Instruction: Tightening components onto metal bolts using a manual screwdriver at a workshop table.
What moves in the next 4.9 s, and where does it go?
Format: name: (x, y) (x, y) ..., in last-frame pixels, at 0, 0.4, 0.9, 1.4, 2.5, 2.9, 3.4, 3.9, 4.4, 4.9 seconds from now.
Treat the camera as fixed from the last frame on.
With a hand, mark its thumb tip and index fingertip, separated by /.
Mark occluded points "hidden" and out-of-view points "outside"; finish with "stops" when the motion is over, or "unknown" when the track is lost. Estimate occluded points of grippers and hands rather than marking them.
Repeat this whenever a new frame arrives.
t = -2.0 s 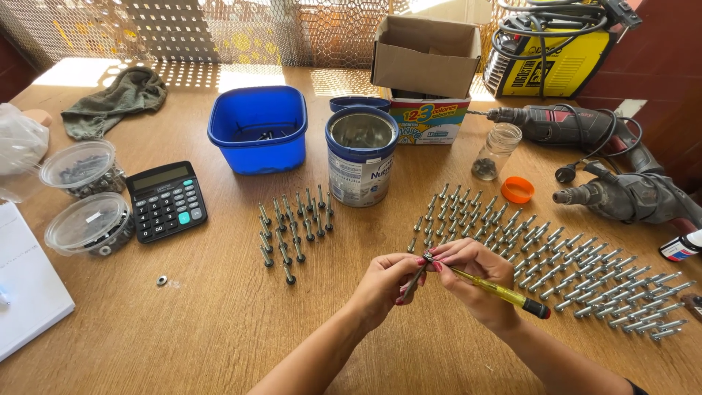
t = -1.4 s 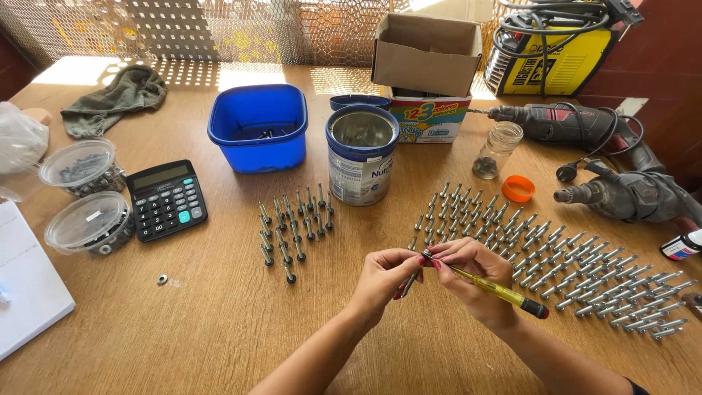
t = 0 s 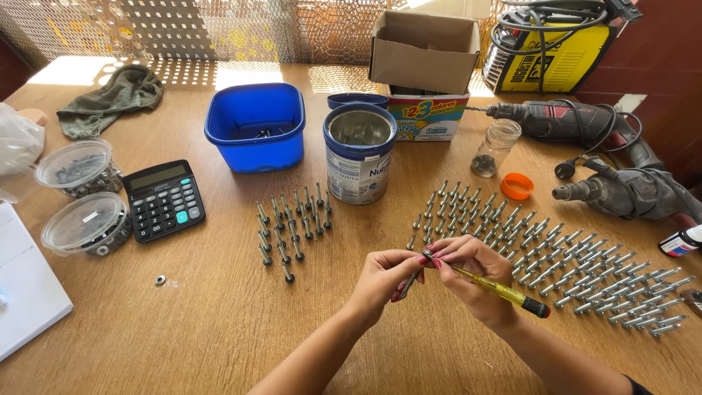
yellow-handled screwdriver: (502, 292) (501, 290) (501, 290) (498, 287) (501, 290) (496, 288) (499, 288) (502, 286) (499, 286) (487, 286)

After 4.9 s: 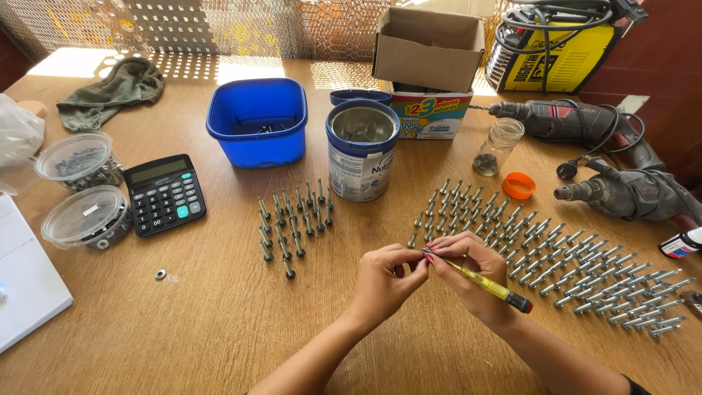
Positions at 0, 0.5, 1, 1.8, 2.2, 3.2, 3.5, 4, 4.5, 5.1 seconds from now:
yellow-handled screwdriver: (488, 285) (485, 274) (474, 278) (497, 268) (499, 252) (493, 264) (487, 267) (488, 270) (485, 277) (479, 279)
metal bolt with washer: (416, 264) (414, 270) (420, 266) (419, 249) (418, 246) (415, 251) (414, 249) stops
left hand: (427, 263)/(430, 259) (423, 256)/(429, 258) (426, 258)/(427, 254) (422, 252)/(429, 241) (422, 252)/(427, 232) (425, 251)/(428, 246) (424, 248)/(426, 249) (419, 247)/(421, 251) (423, 253)/(413, 258) (424, 257)/(407, 259)
right hand: (430, 262)/(435, 256) (441, 240)/(434, 231) (433, 249)/(431, 239) (448, 243)/(443, 232) (445, 242)/(436, 236) (435, 250)/(428, 248) (434, 253)/(424, 248) (433, 253)/(424, 251) (434, 263)/(425, 256) (427, 267)/(421, 257)

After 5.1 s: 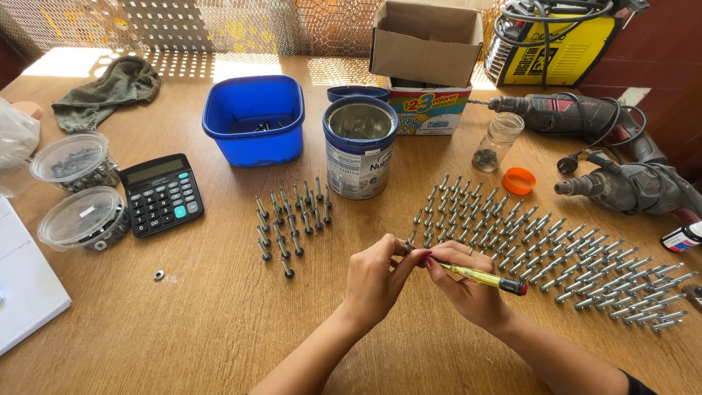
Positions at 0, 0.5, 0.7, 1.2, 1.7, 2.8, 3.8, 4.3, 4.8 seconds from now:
yellow-handled screwdriver: (479, 276) (479, 276) (473, 294) (480, 280) (484, 284) (492, 257) (483, 272) (482, 275) (495, 245)
metal bolt with washer: (409, 249) (409, 249) (409, 248) (424, 242) (422, 242) (419, 240) (424, 243) (418, 241) (402, 233)
left hand: (424, 255)/(407, 257) (425, 254)/(408, 259) (423, 253)/(411, 254) (416, 249)/(425, 243) (417, 249)/(425, 241) (416, 247)/(420, 239) (417, 248)/(425, 242) (414, 247)/(419, 242) (410, 238)/(406, 234)
right hand: (427, 265)/(420, 255) (427, 267)/(419, 257) (415, 272)/(416, 264) (417, 260)/(421, 252) (417, 260)/(425, 252) (421, 252)/(421, 245) (417, 256)/(422, 248) (418, 259)/(421, 251) (435, 242)/(424, 239)

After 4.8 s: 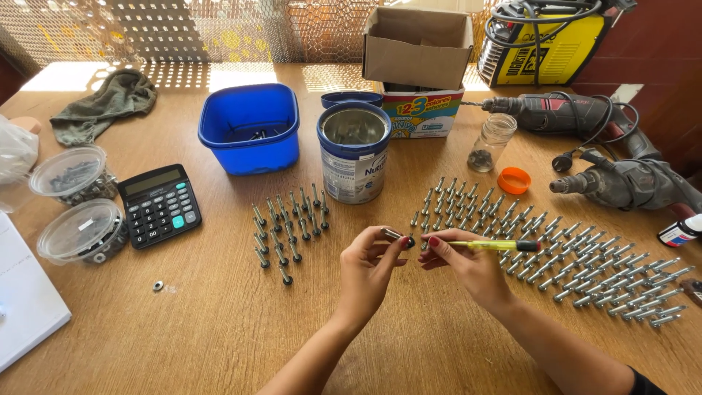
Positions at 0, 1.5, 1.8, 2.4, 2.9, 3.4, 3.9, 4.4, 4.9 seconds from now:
yellow-handled screwdriver: (491, 245) (506, 256) (499, 254) (504, 259) (505, 258) (499, 252) stops
metal bolt with washer: (398, 236) (418, 266) (418, 268) (423, 272) stops
left hand: (406, 240)/(402, 237) (412, 249)/(424, 250) (412, 251)/(422, 252) (418, 255)/(428, 255) (420, 256)/(430, 256) (425, 258)/(431, 255) (420, 256)/(430, 264) (427, 257)/(433, 263) (423, 255)/(432, 273)
right hand: (432, 244)/(421, 241) (440, 255)/(436, 243) (434, 255)/(431, 247) (439, 255)/(438, 254) stops

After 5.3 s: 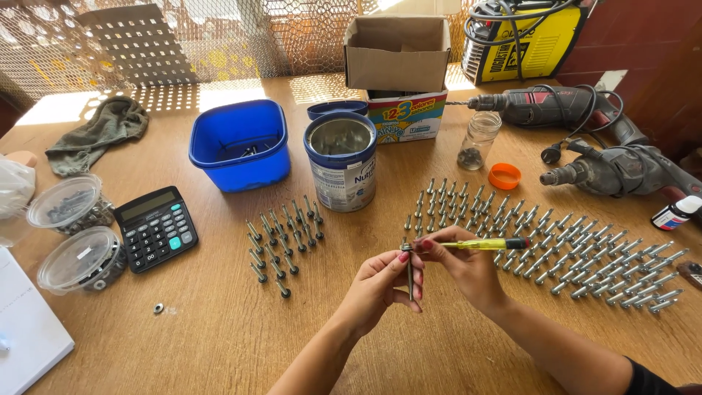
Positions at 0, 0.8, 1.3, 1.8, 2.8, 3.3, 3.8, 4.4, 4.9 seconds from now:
yellow-handled screwdriver: (484, 244) (451, 274) (455, 290) (445, 281) (342, 147) (315, 205) (309, 305) (428, 224) (451, 289)
metal bolt with washer: (409, 273) (402, 245) (413, 257) (397, 243) hidden hidden hidden hidden hidden
metal bolt with washer: (282, 286) (282, 286) (282, 286) (282, 286) (282, 286) (282, 286) (280, 284) (361, 217) (406, 258)
left hand: (407, 256)/(422, 269) (401, 252)/(408, 242) (413, 261)/(416, 252) (446, 317)/(410, 300) (450, 309)/(422, 316) (451, 308)/(426, 312) (449, 312)/(426, 315) (397, 246)/(402, 241) (407, 249)/(410, 248)
right hand: (427, 252)/(424, 244) (408, 270)/(396, 254) (404, 269)/(403, 265) (402, 262)/(397, 251) (349, 139)/(333, 145) (277, 198)/(280, 182) (287, 290)/(285, 289) (379, 215)/(376, 208) (406, 270)/(405, 268)

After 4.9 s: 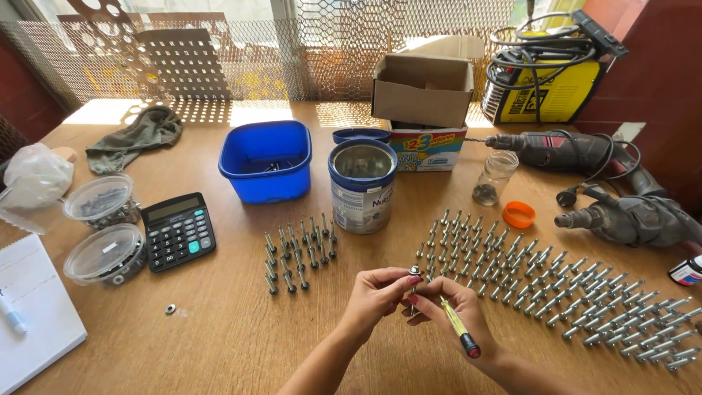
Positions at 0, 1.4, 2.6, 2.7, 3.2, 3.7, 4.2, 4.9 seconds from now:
yellow-handled screwdriver: (457, 325) (490, 294) (487, 303) (487, 301) (489, 298) stops
metal bolt with washer: (414, 290) (406, 298) (406, 302) (406, 301) (407, 302) (408, 302) (410, 307) (411, 307)
left hand: (416, 280)/(418, 279) (410, 280)/(424, 294) stops
right hand: (413, 301)/(413, 299) (434, 295)/(433, 285) (433, 295)/(433, 290) (433, 294)/(432, 289) (433, 292)/(434, 286) (435, 296)/(435, 287) (436, 291)/(435, 285) (431, 292)/(438, 290)

